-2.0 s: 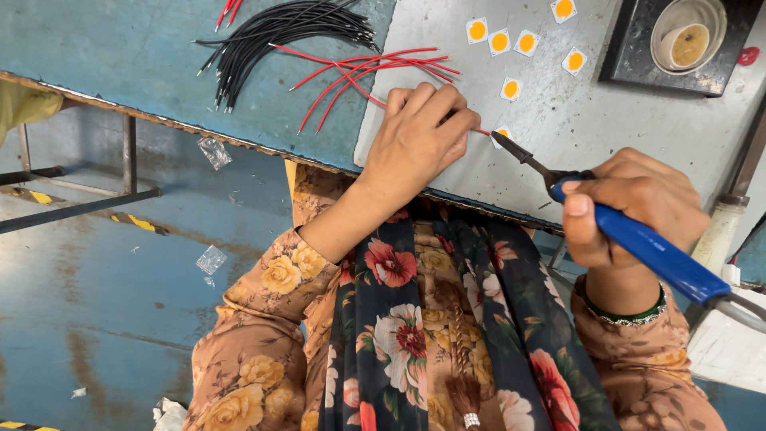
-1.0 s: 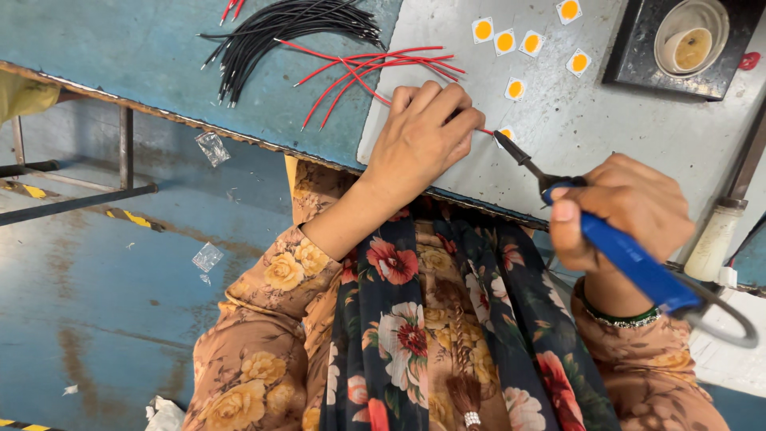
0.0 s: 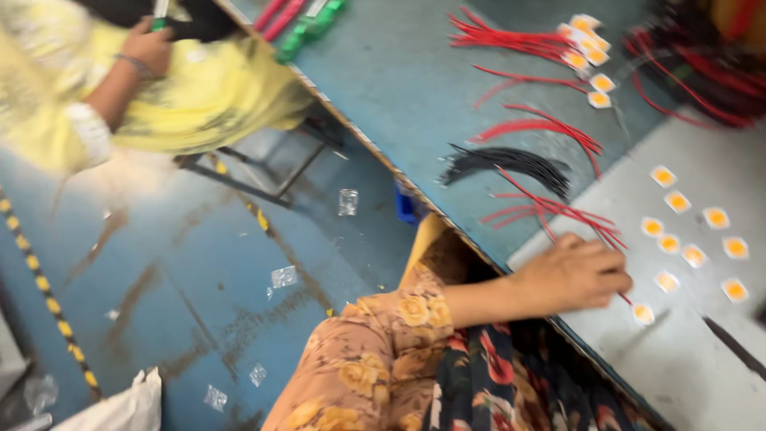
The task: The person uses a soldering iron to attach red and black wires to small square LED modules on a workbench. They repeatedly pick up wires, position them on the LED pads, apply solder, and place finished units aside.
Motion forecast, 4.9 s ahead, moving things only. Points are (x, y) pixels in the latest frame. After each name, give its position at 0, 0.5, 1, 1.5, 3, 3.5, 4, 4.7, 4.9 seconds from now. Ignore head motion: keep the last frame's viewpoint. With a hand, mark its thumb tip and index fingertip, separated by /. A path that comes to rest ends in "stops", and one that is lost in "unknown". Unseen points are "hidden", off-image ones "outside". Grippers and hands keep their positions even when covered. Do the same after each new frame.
blue-handled soldering iron: (759, 365) (741, 309) (732, 320) (736, 328) (743, 341) (736, 337) (739, 340) (733, 336) (718, 333)
white and yellow LED module: (643, 314) (572, 188) (488, 34) (506, 26) (506, 26) (506, 26) hidden hidden hidden
white and yellow LED module: (667, 283) (667, 283) (667, 283) (667, 283) (573, 195) (556, 209) (555, 217) (558, 224) (558, 224)
short red wire: (577, 261) (485, 153) (415, 17) (439, 16) (439, 16) (439, 16) hidden hidden hidden
short red wire: hidden hidden hidden hidden (528, 186) (520, 193) (522, 194) (488, 204) (487, 208)
left hand: (602, 306)/(621, 291) (514, 193)/(533, 179) (457, 28)/(461, 19) (497, 103)/(503, 84) (567, 203)/(573, 190) (554, 219)/(561, 200) (555, 224)/(559, 203) (527, 225)/(531, 217) (525, 227)/(535, 217)
right hand: (757, 302)/(742, 294) (764, 336)/(738, 322) (761, 344)/(735, 333) outside/(741, 349) outside outside outside outside (759, 345)/(762, 349)

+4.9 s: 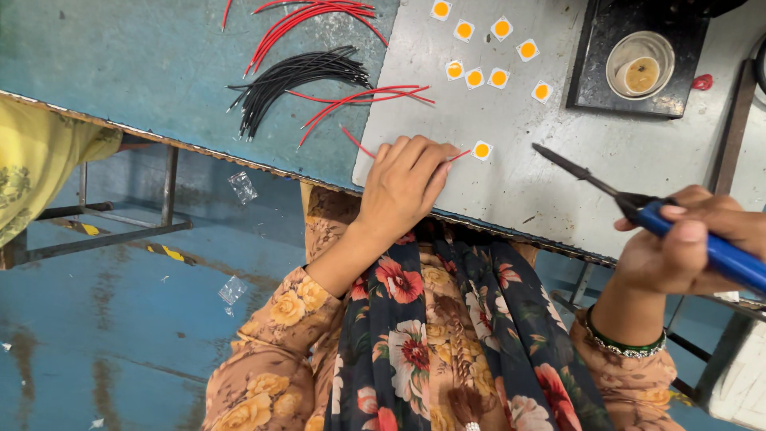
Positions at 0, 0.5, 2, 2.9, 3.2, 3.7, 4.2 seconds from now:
blue-handled soldering iron: (653, 215) (597, 218) (564, 212) (567, 208) (550, 214) (555, 215) (539, 218)
right hand: (691, 216)/(697, 218) (586, 216)/(603, 203) (538, 190)/(555, 196) (540, 183)/(560, 187) (521, 189)/(539, 196) (529, 185)/(542, 192) (517, 191)/(532, 201)

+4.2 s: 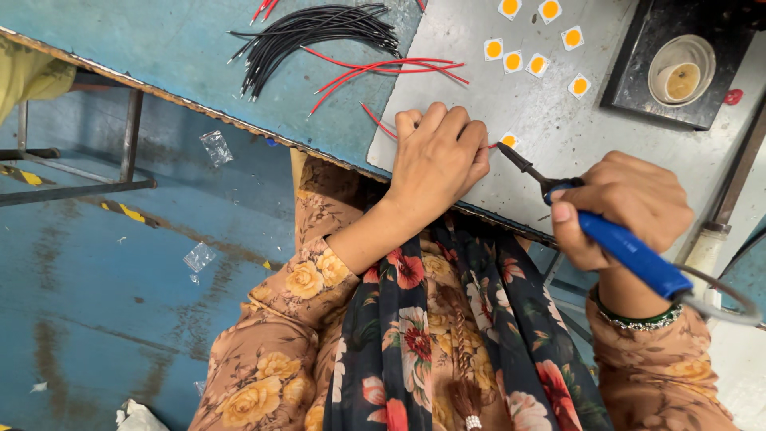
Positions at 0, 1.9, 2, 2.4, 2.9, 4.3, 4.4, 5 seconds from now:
blue-handled soldering iron: (580, 215) (706, 198) (703, 197) (697, 202) (701, 205) (717, 220) (715, 219) (681, 215)
white and yellow LED module: (512, 61) (512, 61) (512, 61) (512, 61) (512, 61) (502, 133) (502, 141) (502, 141)
short red wire: hidden hidden hidden hidden hidden (453, 115) (443, 98) (414, 112)
right hand: (562, 186)/(572, 197) (744, 222)/(718, 206) (740, 219)/(720, 203) (736, 220)/(721, 202) (742, 225)/(734, 207) (757, 244)/(737, 224) (752, 241)/(731, 223) (720, 228)/(712, 211)

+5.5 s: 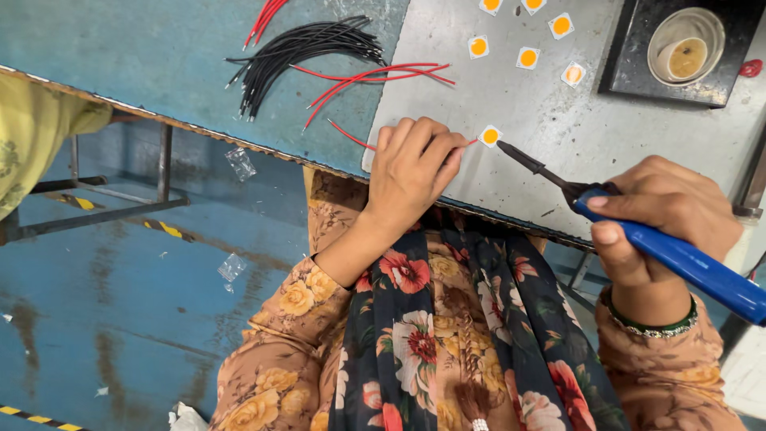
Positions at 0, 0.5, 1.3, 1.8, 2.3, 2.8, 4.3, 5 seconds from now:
blue-handled soldering iron: (618, 220) (607, 212) (604, 209) (602, 209) (596, 206) (578, 214) (631, 203) (677, 200)
short red wire: (400, 151) (404, 149) (401, 130) (401, 130) (402, 131) (408, 123) stops
right hand: (596, 217)/(618, 205) (581, 207)/(599, 193) (577, 202)/(597, 190) (575, 199)/(598, 189) (571, 191)/(589, 186) (550, 189)/(566, 190) (646, 195)/(653, 195) (719, 216)/(718, 204)

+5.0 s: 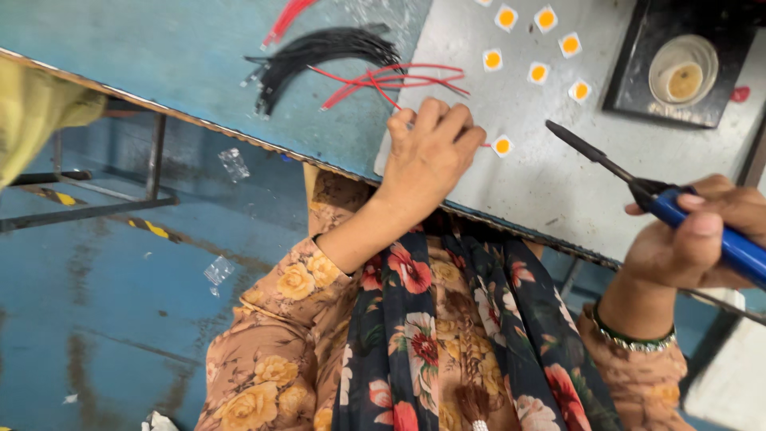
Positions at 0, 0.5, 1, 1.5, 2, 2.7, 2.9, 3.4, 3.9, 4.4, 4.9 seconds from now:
blue-handled soldering iron: (670, 206) (718, 208) (708, 210) (704, 217) (712, 220) (722, 221) (719, 219) (706, 222) (697, 217) (714, 227) (693, 229)
white and yellow LED module: (502, 146) (460, 58) outside outside outside outside outside hidden hidden hidden hidden
white and yellow LED module: (492, 60) (492, 60) (492, 60) (492, 60) (492, 60) (505, 135) (504, 133) (509, 156) stops
short red wire: (419, 123) (373, 44) outside outside outside outside outside hidden hidden hidden hidden
short red wire: hidden hidden (394, 78) (401, 77) (432, 44) (454, 98) (452, 115) (431, 130) (359, 145) (412, 66) (424, 134)
short red wire: hidden hidden hidden hidden hidden hidden hidden (409, 125) (393, 135) (421, 59) (401, 77)
right hand: (710, 220)/(707, 210) (753, 237)/(725, 213) (745, 232)/(719, 211) (751, 230)/(730, 225) (759, 236)/(745, 225) outside/(744, 226) outside/(740, 223) (751, 238)/(732, 227) (747, 237)/(722, 219) (763, 249)/(733, 227) (737, 245)/(715, 229)

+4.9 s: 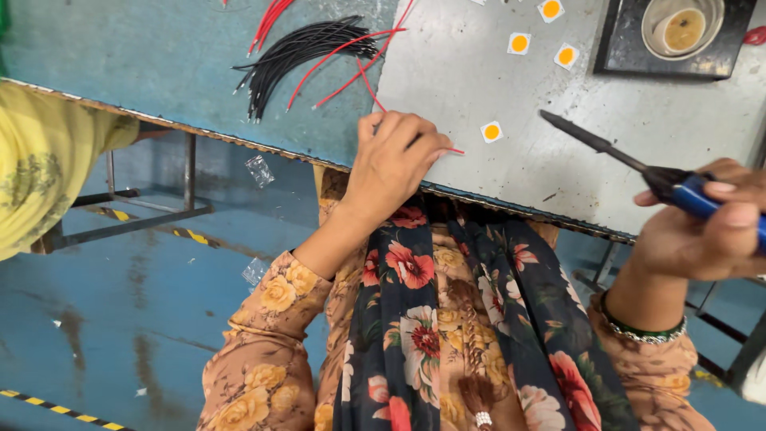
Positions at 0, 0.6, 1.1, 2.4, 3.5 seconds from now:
blue-handled soldering iron: (692, 194) (613, 202) (595, 202) (564, 207) (558, 210)
short red wire: (396, 123) (404, 112) stops
left hand: (442, 151)/(444, 144) (457, 135)/(462, 125) stops
right hand: (739, 207)/(718, 191) (624, 200)/(640, 196) (580, 184)/(598, 186) (545, 184)/(562, 193) (538, 183)/(553, 190)

